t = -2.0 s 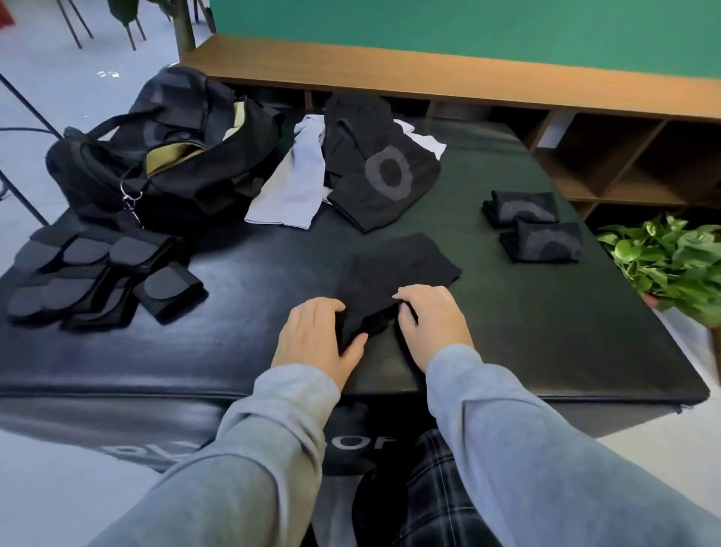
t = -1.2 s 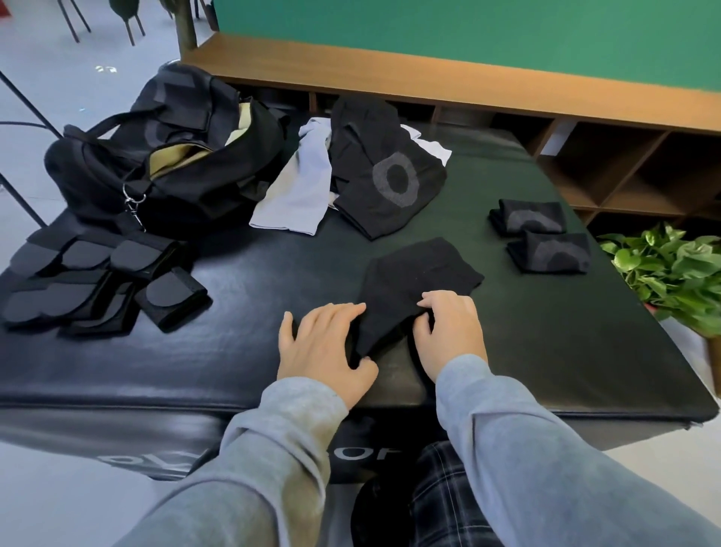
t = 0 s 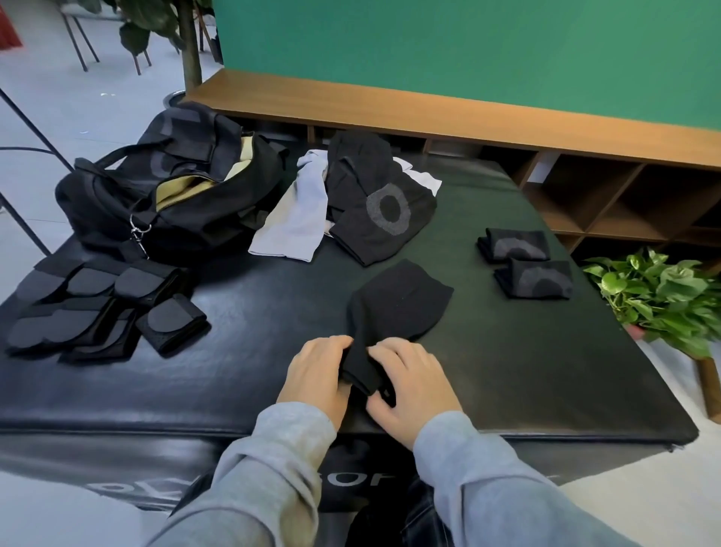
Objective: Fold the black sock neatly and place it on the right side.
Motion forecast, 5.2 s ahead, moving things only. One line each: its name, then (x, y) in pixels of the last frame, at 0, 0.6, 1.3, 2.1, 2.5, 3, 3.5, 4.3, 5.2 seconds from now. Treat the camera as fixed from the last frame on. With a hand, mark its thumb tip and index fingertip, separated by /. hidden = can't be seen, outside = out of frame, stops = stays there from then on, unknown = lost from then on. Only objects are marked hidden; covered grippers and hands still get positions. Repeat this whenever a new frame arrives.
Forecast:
black sock with gray ring: (389, 316) (396, 326) (390, 329) (391, 327) (391, 326) (392, 326) (402, 325) (393, 331) (381, 324)
left hand: (337, 370)/(357, 346) (343, 376)/(363, 359) (345, 358)/(342, 374) (353, 340)/(342, 327) (362, 361)/(364, 360) (339, 365)/(358, 353) (378, 357)/(359, 338) (340, 373)/(360, 354) (361, 363)/(351, 340)
right hand: (376, 391)/(369, 356) (400, 407)/(389, 370) (412, 366)/(414, 355) (414, 344)/(420, 349) (400, 362)/(404, 356) (409, 384)/(408, 383) (410, 353)/(404, 348) (398, 370)/(393, 361) (410, 371)/(410, 347)

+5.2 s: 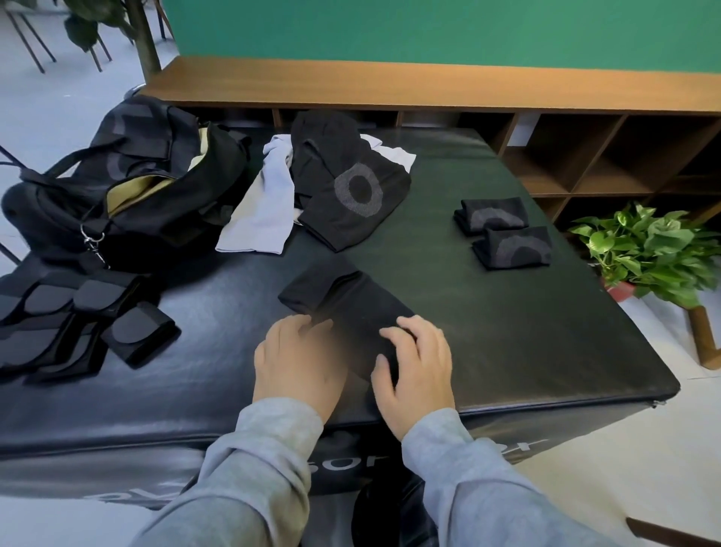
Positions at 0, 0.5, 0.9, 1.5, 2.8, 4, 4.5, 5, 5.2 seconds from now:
black sock with gray ring: (353, 311) (344, 320) (339, 321) (335, 311) (333, 295) (324, 296) (321, 294) (332, 285) (348, 275)
left hand: (335, 353)/(326, 330) (364, 388)/(352, 367) (337, 355)/(340, 352) (351, 354)/(320, 314) (319, 352)/(323, 317) (297, 310)/(280, 302) (289, 315)/(294, 305) (301, 311)/(301, 302) (301, 311)/(311, 294)
right hand: (384, 356)/(384, 331) (398, 363)/(381, 338) (397, 364)/(369, 333) (378, 322)/(398, 341) (373, 338)/(358, 312) (363, 305)/(366, 289) (364, 299)/(360, 291) (371, 316)/(347, 287) (342, 326)/(329, 290)

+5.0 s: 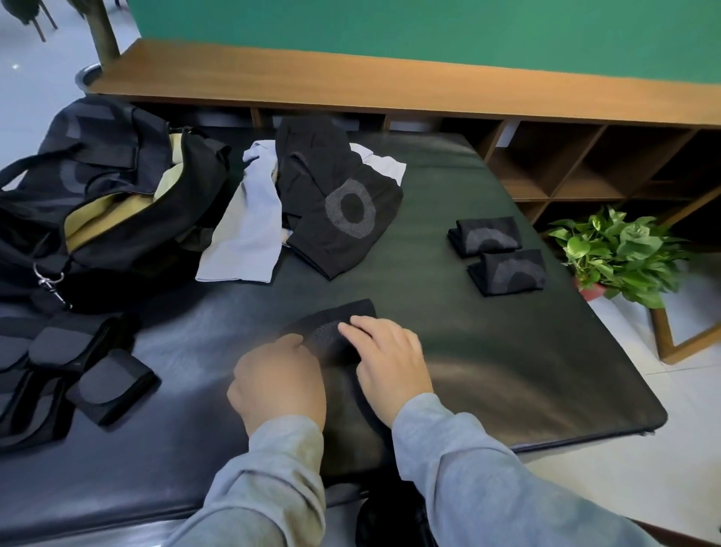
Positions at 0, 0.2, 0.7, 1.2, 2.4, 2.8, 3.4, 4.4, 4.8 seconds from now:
black sock with gray ring: (332, 329) (350, 319) (450, 317) (517, 312) (532, 311) stops
black sock with gray ring: (349, 210) (349, 210) (349, 210) (349, 210) (349, 210) (349, 210) (351, 210) (356, 309) (361, 338)
left hand: (297, 352)/(296, 339) (297, 353)/(307, 332) (310, 358)/(307, 339) (315, 362)/(323, 352) (337, 316)/(323, 281) (334, 285)/(310, 243) (341, 270)/(328, 239) (343, 392)/(333, 370) (340, 430)/(348, 405)
right hand: (372, 356)/(346, 323) (342, 369)/(327, 327) (418, 344)/(420, 312) (480, 336)/(491, 311) (360, 328)/(370, 290) (370, 320)/(368, 290) (374, 320)/(371, 293) (366, 368)/(355, 343) (399, 396)/(398, 373)

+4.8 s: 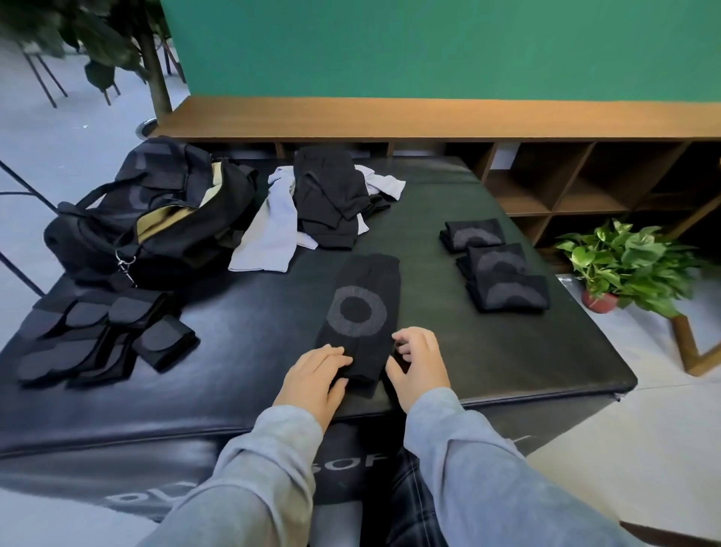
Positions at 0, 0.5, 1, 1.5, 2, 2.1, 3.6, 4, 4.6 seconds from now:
black sock with gray ring: (358, 314) (360, 320) (363, 315) (364, 313) (365, 310) (365, 310) (377, 318) (383, 322) (369, 317)
left hand: (340, 388)/(346, 366) (335, 379)/(338, 360) (337, 365)/(334, 339) (330, 350)/(322, 331) (328, 336)/(320, 331) (329, 334)/(320, 334) (367, 379)/(353, 354) (337, 365)/(345, 350) (333, 352)/(319, 335)
right hand: (390, 358)/(388, 339) (381, 369)/(374, 347) (387, 356)/(383, 341) (391, 342)/(391, 343) (393, 334)/(403, 355) (394, 335)/(405, 353) (382, 344)/(385, 321) (377, 359)/(366, 354) (382, 356)/(379, 349)

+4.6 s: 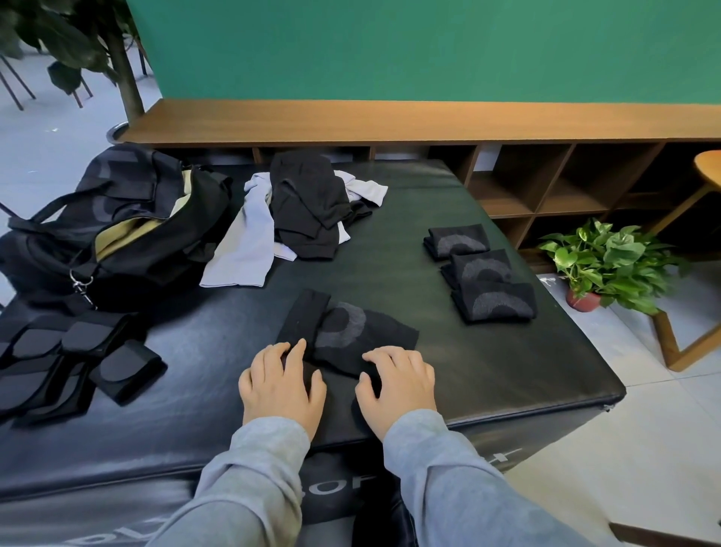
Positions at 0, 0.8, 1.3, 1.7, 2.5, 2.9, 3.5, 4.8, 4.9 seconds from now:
black sock with gray ring: (349, 335) (334, 329) (325, 334) (324, 332) (332, 339) stops
left hand: (312, 373)/(298, 353) (327, 383)/(312, 362) (338, 397)/(340, 379) (312, 375)/(330, 359) (313, 365)/(302, 349) (300, 362)/(295, 345) (333, 388)/(325, 360) (309, 373)/(320, 365) (310, 373)/(319, 365)
right hand: (364, 376)/(361, 367) (365, 369)/(365, 349) (376, 387)/(362, 356) (372, 380)/(358, 355) (372, 352)/(374, 357) (368, 343)/(375, 354) (370, 366)/(361, 346) (373, 362)/(362, 357) (376, 360)/(360, 350)

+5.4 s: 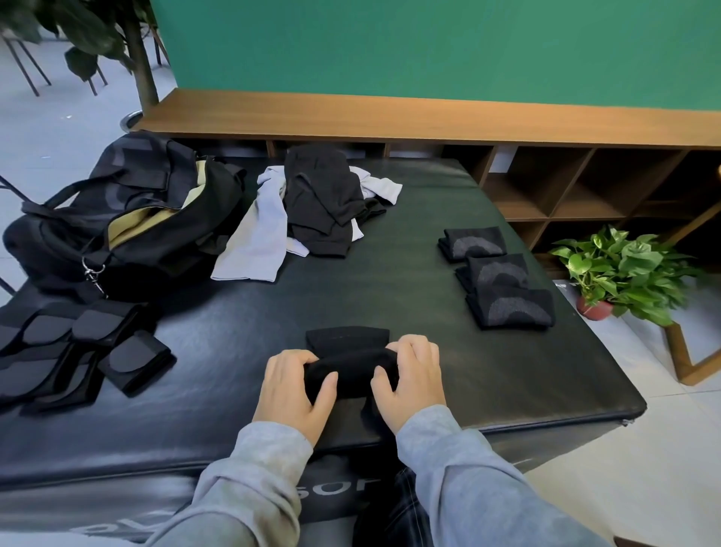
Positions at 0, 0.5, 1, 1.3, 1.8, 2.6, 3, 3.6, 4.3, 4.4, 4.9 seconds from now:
black sock with gray ring: (349, 360) (351, 352) (348, 348) (359, 348) (413, 349) (527, 349) stops
left hand: (330, 370)/(318, 365) (321, 357)/(308, 340) (310, 352)/(305, 346) (302, 363)/(324, 346) (313, 367)/(339, 361) (320, 368)/(340, 370) (331, 357)/(316, 327) (352, 289)/(344, 259) (345, 257)/(324, 232) (344, 254)/(319, 227) (337, 264)/(343, 242)
right hand: (377, 367)/(382, 356) (385, 342)/(387, 340) (384, 335)/(396, 327) (358, 368)/(337, 342) (377, 368)/(387, 344) (490, 341)/(502, 339) (374, 332)/(380, 308) (367, 306)/(377, 276) (371, 293)/(373, 272) stops

